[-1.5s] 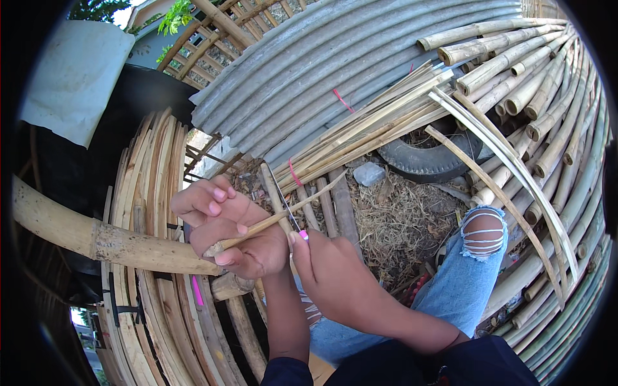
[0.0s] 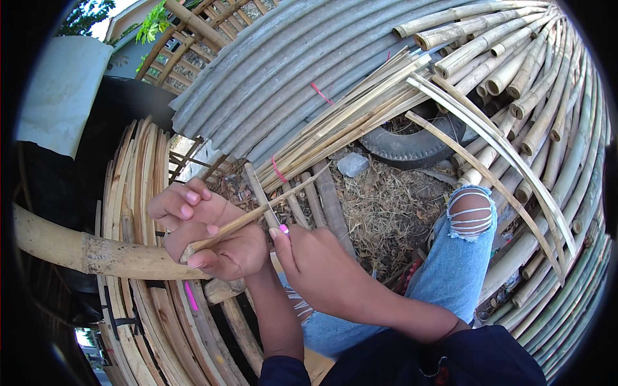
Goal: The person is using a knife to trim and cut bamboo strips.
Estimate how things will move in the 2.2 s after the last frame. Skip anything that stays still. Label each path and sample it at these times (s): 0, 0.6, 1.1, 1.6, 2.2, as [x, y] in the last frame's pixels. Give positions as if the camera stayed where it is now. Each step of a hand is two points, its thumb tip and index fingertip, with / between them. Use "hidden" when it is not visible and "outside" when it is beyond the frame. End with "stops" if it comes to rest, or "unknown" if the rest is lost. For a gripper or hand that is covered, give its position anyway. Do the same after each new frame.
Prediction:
right hand: [284, 243]/[289, 244] [282, 239]/[294, 255] stops

